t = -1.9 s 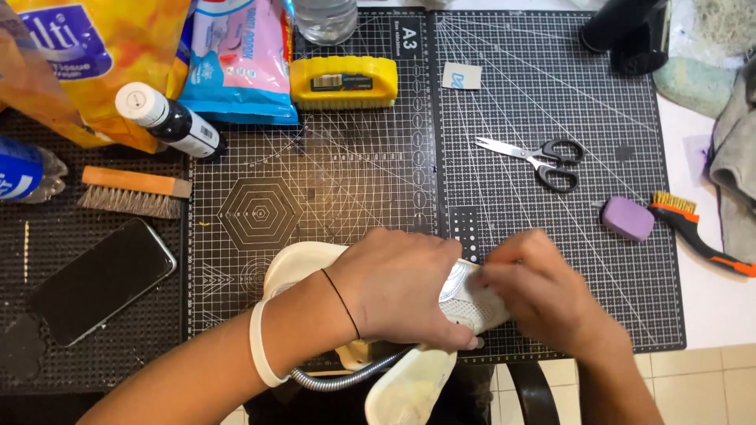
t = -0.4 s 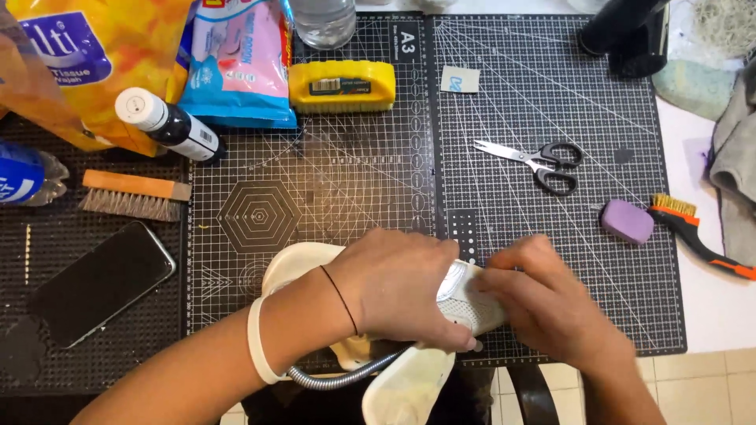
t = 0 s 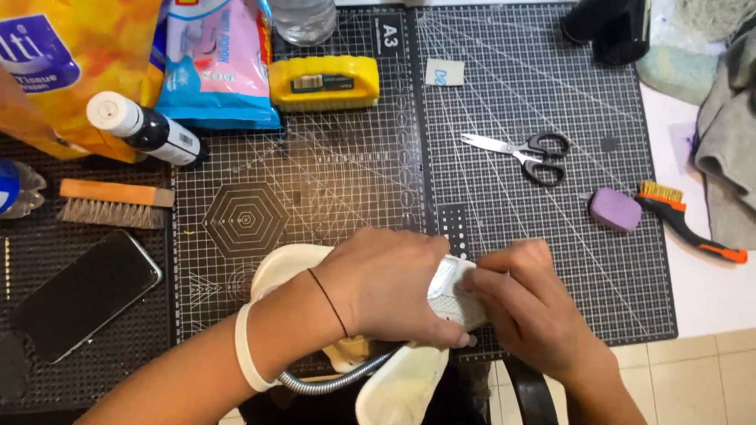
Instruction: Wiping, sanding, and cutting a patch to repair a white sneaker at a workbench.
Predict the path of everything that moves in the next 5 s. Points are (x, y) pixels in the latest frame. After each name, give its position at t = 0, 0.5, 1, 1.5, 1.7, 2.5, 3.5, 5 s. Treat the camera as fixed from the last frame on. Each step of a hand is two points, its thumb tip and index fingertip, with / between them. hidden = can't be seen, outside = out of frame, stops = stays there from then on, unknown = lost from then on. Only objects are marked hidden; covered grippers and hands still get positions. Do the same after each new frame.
small piece of sandpaper: (467, 283) hidden hidden hidden hidden (491, 277) hidden hidden
right hand: (484, 292)/(473, 282) (490, 299)/(482, 291) (492, 295)/(480, 285) (472, 291)/(465, 285) (477, 286)/(467, 279) (501, 283)/(488, 277) (487, 294)/(480, 287) (471, 303)/(460, 295)

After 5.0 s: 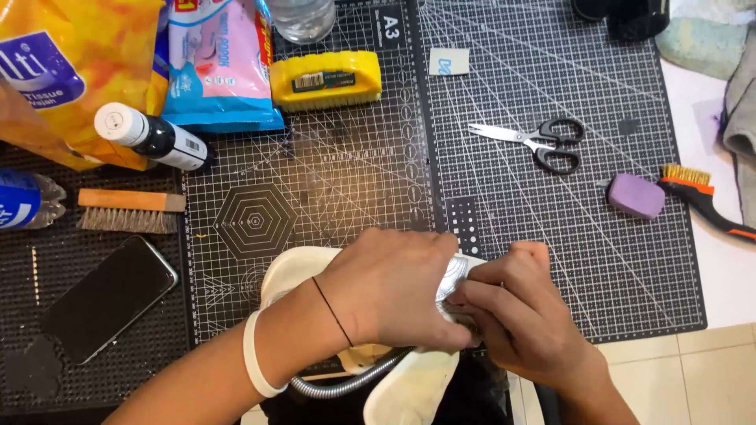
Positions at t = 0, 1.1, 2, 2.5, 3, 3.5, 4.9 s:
white sneaker: (380, 307) (395, 319) (411, 321) (403, 313) (378, 298) (393, 274) (386, 269)
small piece of sandpaper: hidden hidden (538, 305) (544, 303) (549, 302) (500, 347) hidden
left hand: (473, 338)/(437, 277) (488, 348)/(448, 278) (485, 355)/(464, 284) (481, 348)/(445, 280) (426, 397)/(456, 312) (454, 375)/(456, 301) (450, 375)/(452, 303)
right hand: (475, 301)/(464, 293) (491, 288)/(481, 282) (547, 300)/(530, 298) (535, 282)/(514, 286) (549, 310)/(540, 295) (510, 351)/(500, 343) (496, 354)/(484, 347)

